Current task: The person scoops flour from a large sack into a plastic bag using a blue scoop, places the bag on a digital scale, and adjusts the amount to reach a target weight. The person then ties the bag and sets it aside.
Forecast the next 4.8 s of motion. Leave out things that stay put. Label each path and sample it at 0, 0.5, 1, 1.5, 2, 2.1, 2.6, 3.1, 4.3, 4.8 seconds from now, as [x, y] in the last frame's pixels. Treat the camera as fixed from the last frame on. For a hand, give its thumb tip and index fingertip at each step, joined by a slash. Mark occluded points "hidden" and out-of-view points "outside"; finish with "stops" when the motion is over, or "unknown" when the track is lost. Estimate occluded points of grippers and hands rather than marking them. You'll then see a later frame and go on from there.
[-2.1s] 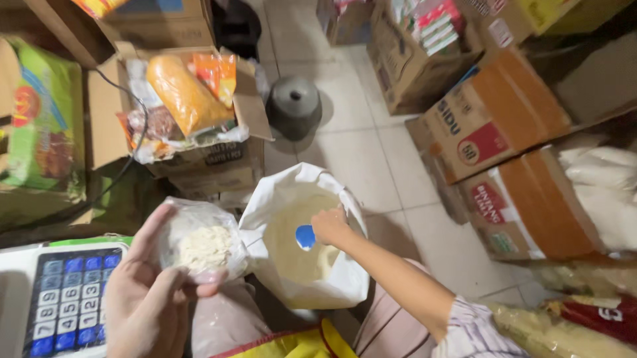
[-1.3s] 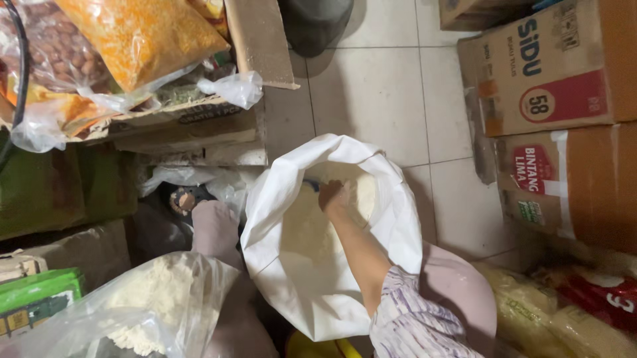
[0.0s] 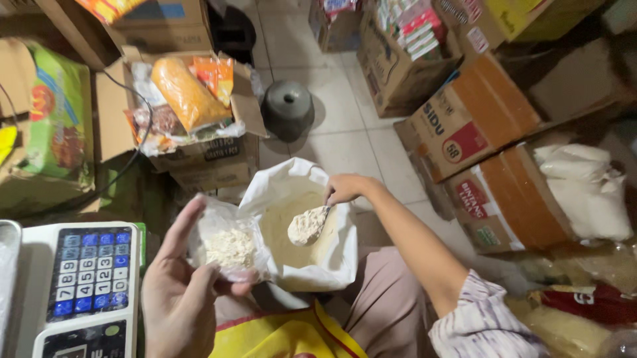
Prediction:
blue plastic scoop: [310, 225] [327, 156] [313, 188] [349, 182] [328, 183] [325, 174] [290, 202] [188, 220] [286, 213] [308, 233]
clear plastic bag of flour: [227, 246] [276, 220] [300, 209] [295, 216] [270, 213] [264, 217] [129, 231] outside outside outside
left hand: [218, 264]/[201, 201] [266, 219]/[258, 174] [294, 205]/[289, 164] [290, 215]/[289, 174] [258, 220]/[256, 173] [249, 223]/[247, 171] [3, 253]/outside unknown
right hand: [332, 206]/[326, 204] [370, 132]/[362, 128] [334, 176]/[336, 175] [385, 184]/[385, 185] [354, 187]/[360, 153] [348, 185]/[350, 154] [308, 198]/[308, 187] [220, 212]/[213, 194] [310, 213]/[308, 197] [324, 244]/[327, 239]

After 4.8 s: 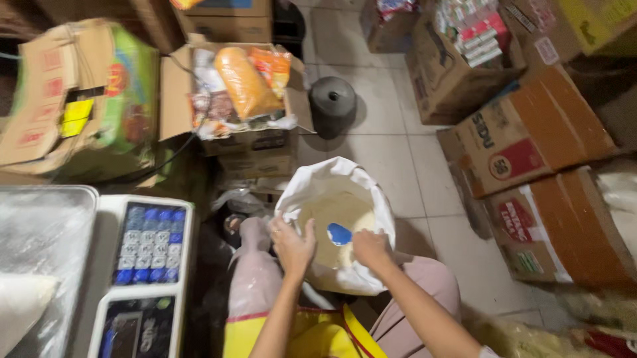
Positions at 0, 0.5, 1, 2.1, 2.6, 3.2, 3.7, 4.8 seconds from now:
blue plastic scoop: [341, 235] [320, 226] [320, 224] [322, 233] [333, 226] [347, 197] [179, 162] outside
clear plastic bag of flour: [20, 310] [20, 310] [20, 310] [20, 310] [20, 310] [20, 310] [20, 310] outside
left hand: [311, 221]/[282, 214] [300, 226]/[267, 211] [288, 229]/[274, 213] [294, 233]/[268, 208] [286, 256]/[264, 231] [299, 258]/[284, 230] outside outside
right hand: [357, 249]/[360, 243] [333, 238]/[333, 234] [322, 226]/[323, 227] [338, 226]/[336, 227] [359, 221]/[357, 219] [377, 185]/[375, 180] [223, 128]/[230, 124] outside

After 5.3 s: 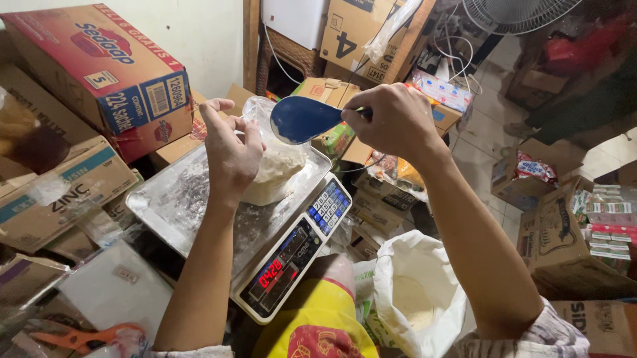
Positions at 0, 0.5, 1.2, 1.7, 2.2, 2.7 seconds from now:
blue plastic scoop: [310, 118] [302, 121] [280, 154] [310, 127] [389, 188] [432, 301]
left hand: [251, 120]/[232, 103] [247, 118]/[229, 111] [295, 170]/[245, 147] [298, 176]/[246, 171] [393, 257]/[367, 229] [403, 311]/[383, 283]
right hand: [349, 114]/[347, 113] [346, 116]/[343, 120] [319, 148]/[323, 159] [347, 128]/[349, 126] [429, 197]/[427, 195] [459, 319]/[459, 317]

